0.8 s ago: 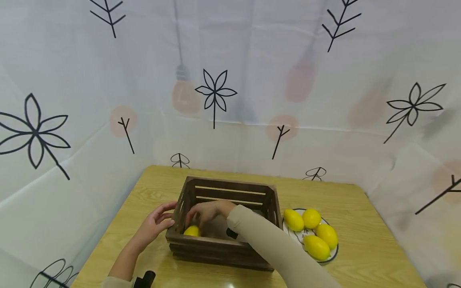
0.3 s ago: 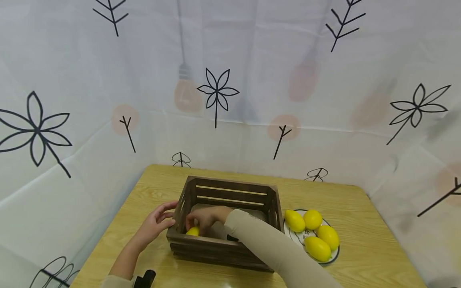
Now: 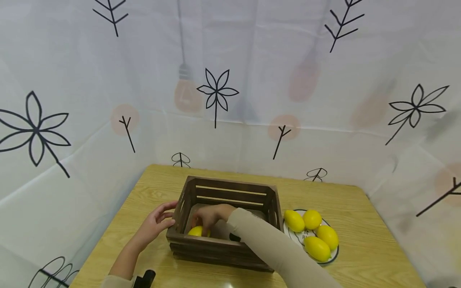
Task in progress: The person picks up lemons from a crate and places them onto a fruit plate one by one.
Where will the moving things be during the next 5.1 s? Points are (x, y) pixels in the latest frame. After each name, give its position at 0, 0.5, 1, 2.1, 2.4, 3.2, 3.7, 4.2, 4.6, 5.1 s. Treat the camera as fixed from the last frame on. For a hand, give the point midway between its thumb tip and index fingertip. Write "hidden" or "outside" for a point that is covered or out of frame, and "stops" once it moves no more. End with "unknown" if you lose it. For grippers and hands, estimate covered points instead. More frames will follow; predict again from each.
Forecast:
yellow lemon: (198, 232) (206, 227) (206, 222) (204, 195) (211, 191) (236, 183) (255, 184) (271, 189) (280, 192) (289, 199)
right hand: (205, 235) (210, 226) (209, 221) (211, 194) (218, 190) (244, 183) (263, 184) (279, 188) (288, 192) (299, 199)

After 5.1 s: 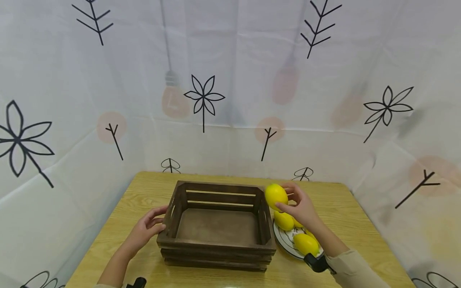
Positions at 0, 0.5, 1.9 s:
yellow lemon: (276, 197) (280, 201) (286, 227)
right hand: (285, 196) (288, 201) (292, 227)

